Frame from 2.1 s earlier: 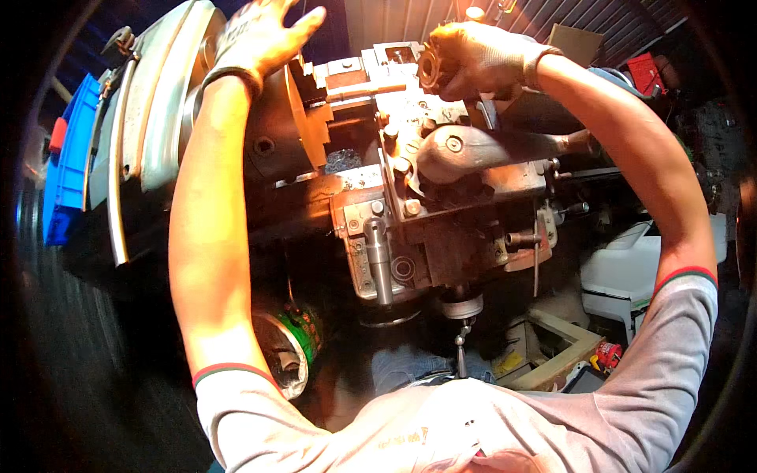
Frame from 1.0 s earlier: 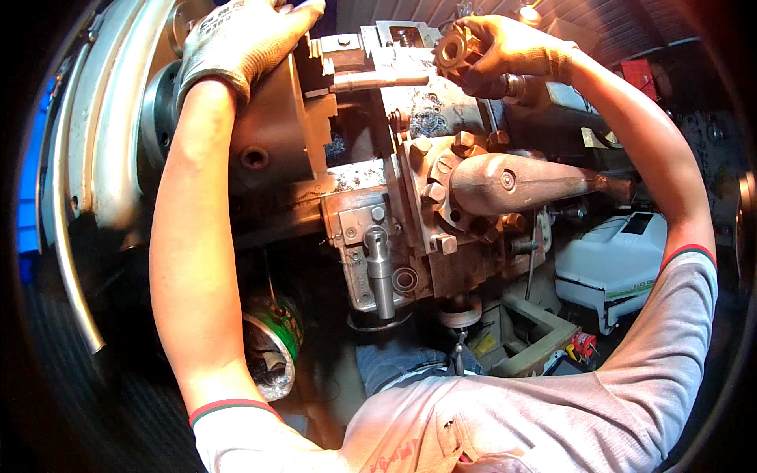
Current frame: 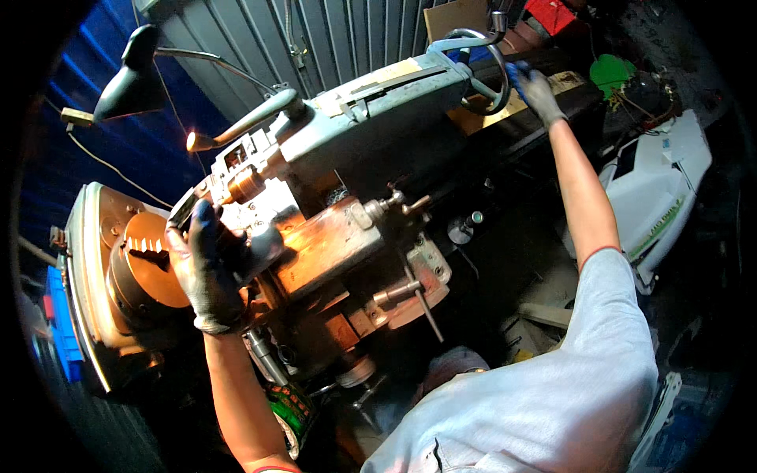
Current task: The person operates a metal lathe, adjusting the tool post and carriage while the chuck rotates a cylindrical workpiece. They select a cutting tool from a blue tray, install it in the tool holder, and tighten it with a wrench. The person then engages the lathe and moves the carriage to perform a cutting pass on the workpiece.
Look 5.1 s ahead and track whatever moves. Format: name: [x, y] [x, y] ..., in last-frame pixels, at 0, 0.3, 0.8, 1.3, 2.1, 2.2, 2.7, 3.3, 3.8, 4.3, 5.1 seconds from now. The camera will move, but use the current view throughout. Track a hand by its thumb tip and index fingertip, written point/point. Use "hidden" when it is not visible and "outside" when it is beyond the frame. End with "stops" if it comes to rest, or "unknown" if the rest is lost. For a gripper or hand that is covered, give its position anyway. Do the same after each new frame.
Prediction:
toothed steel milling cutter: [182, 210] [174, 228] [169, 233] [171, 225] [203, 206] [218, 196] [215, 206] [202, 220] [197, 220] [204, 216] [199, 222]
tailstock handwheel: [475, 73] [472, 76] [471, 75] [459, 48] hidden hidden hidden hidden hidden hidden hidden
round steel lathe chuck: [151, 266] [151, 266] [151, 266] [151, 266] [163, 276] [165, 273] [165, 276] [164, 280] stops
left hand: [199, 208]/[198, 208] [186, 236]/[184, 224] [183, 239]/[179, 225] [170, 230]/[182, 215] [139, 234]/[124, 221] [139, 232]/[121, 221] [137, 239]/[120, 226] [131, 244]/[116, 236] stops
right hand: [511, 68]/[514, 70] [491, 90]/[490, 95] [476, 52]/[487, 49] [461, 113]/[445, 100] [213, 219]/[218, 201] [231, 214]/[228, 186] [228, 225]/[232, 200] [210, 237]/[215, 214] [209, 241]/[194, 218] [211, 237]/[208, 217] [205, 245]/[196, 216]

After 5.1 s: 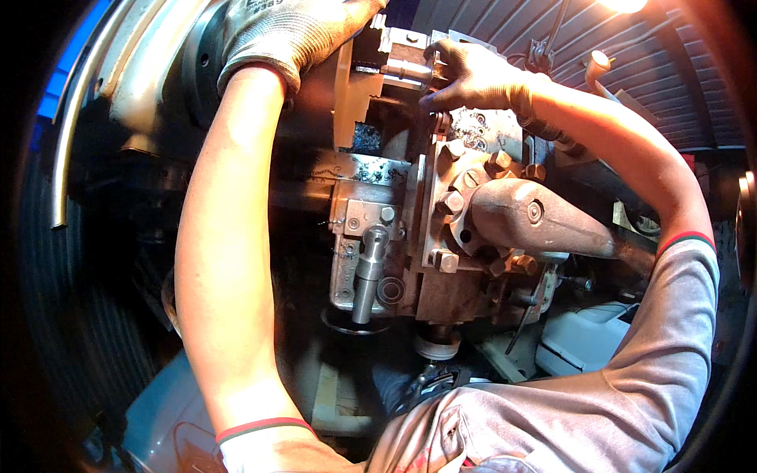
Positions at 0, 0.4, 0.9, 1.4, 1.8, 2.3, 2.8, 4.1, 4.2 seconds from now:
toothed steel milling cutter: [439, 73] [439, 69] [438, 69] [443, 69] [450, 71] [492, 93] [516, 77] [107, 18] hidden
round steel lathe chuck: [325, 89] [322, 87] [323, 89] [324, 91] [319, 94] [325, 79] [305, 77] [306, 49] [306, 49]
right hand: [427, 102]/[430, 62] [428, 94]/[430, 78] [434, 88]/[431, 79] [447, 94]/[435, 80] [446, 98]/[443, 75] [499, 121]/[493, 92] [513, 114]/[501, 63] [644, 371]/[653, 347] [645, 362]/[655, 338]

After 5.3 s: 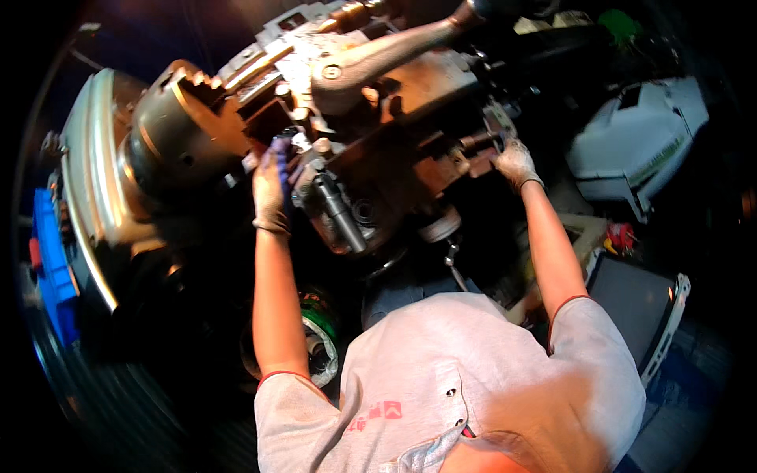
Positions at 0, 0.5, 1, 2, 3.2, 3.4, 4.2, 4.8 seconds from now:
T-handle socket wrench: [487, 141] [497, 127] [309, 63] [310, 112] [238, 79] [240, 75] [236, 47] [533, 170]
left hand: [272, 147]/[285, 142] [280, 178]/[291, 169] [192, 69]/[190, 20] [283, 96]/[269, 74] [218, 73]/[223, 42] [226, 62]/[237, 32] [297, 83]/[308, 91] [292, 79]/[315, 88]
right hand: [493, 148]/[503, 135] [512, 153]/[510, 140] [322, 70]/[329, 48] [319, 98]/[347, 100] [270, 71]/[259, 51] [274, 66]/[270, 43] [279, 13]/[275, 4] [543, 139]/[538, 139]

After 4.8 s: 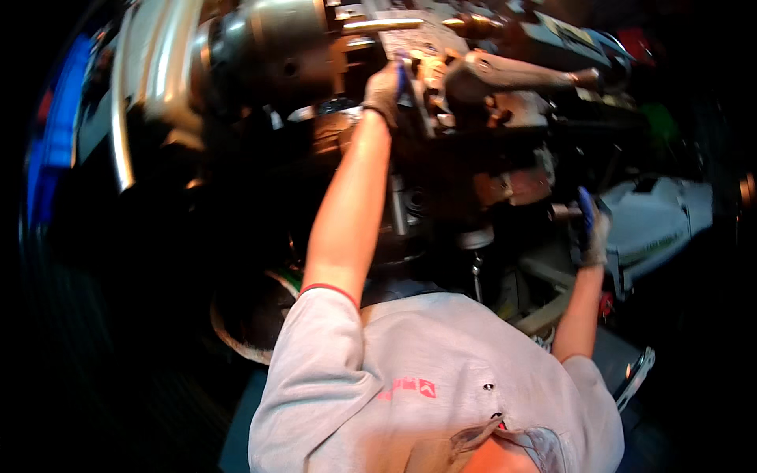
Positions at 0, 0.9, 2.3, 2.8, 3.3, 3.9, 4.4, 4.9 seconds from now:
T-handle socket wrench: [571, 213] [520, 176] stops
dark knurling tool: hidden hidden [479, 224] [477, 234] [473, 236] [488, 241] [485, 240] [494, 241]
left hand: [391, 51]/[404, 69] [401, 65]/[397, 57] [387, 93]/[388, 78] [408, 96]/[404, 73] [403, 94]/[404, 74] [400, 85]/[398, 73] [418, 124]/[396, 72] [407, 121]/[392, 69]
right hand: [585, 191]/[579, 189] [527, 174]/[533, 169] [481, 259]/[470, 241] [479, 270]/[470, 250] [476, 273]/[466, 250] [485, 275]/[474, 255] stops

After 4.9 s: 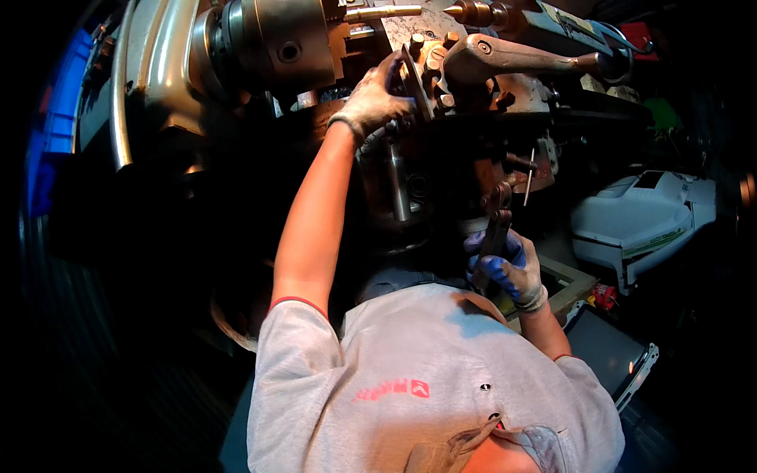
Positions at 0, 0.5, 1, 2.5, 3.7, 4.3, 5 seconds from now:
dark knurling tool: [497, 223] [365, 209] [232, 261] [66, 100] stops
left hand: [411, 107]/[397, 57] [379, 231]/[361, 177] [241, 287]/[210, 236] unknown
right hand: [486, 261]/[474, 243] [390, 242]/[383, 210] [265, 274]/[223, 250] [172, 88]/[170, 56] [187, 95]/[178, 56] [186, 95]/[174, 60] [211, 94]/[209, 64]

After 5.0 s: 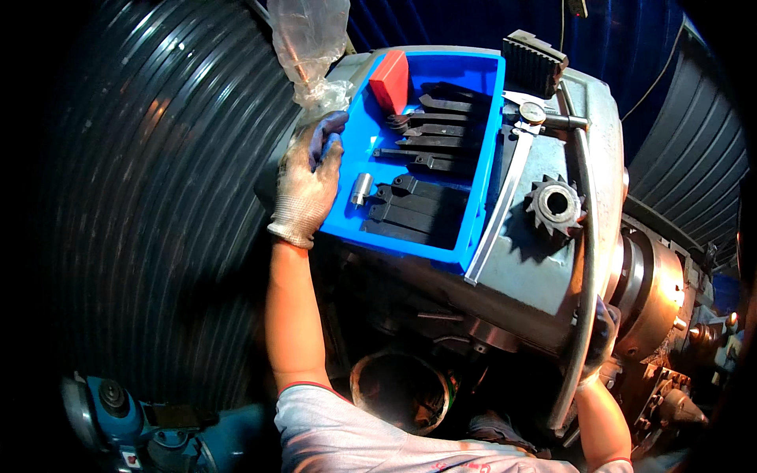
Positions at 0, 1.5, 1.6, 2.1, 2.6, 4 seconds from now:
left hand: [341, 141]/[342, 120] [328, 167]/[345, 122] [328, 168]/[344, 122] [335, 166]/[354, 121] [333, 161]/[355, 121] [506, 142]/[491, 104]
right hand: [575, 322]/[596, 303] [591, 329]/[590, 319] [591, 327]/[589, 317] [593, 330]/[592, 321] [591, 330]/[591, 315] [569, 313]/[586, 295]

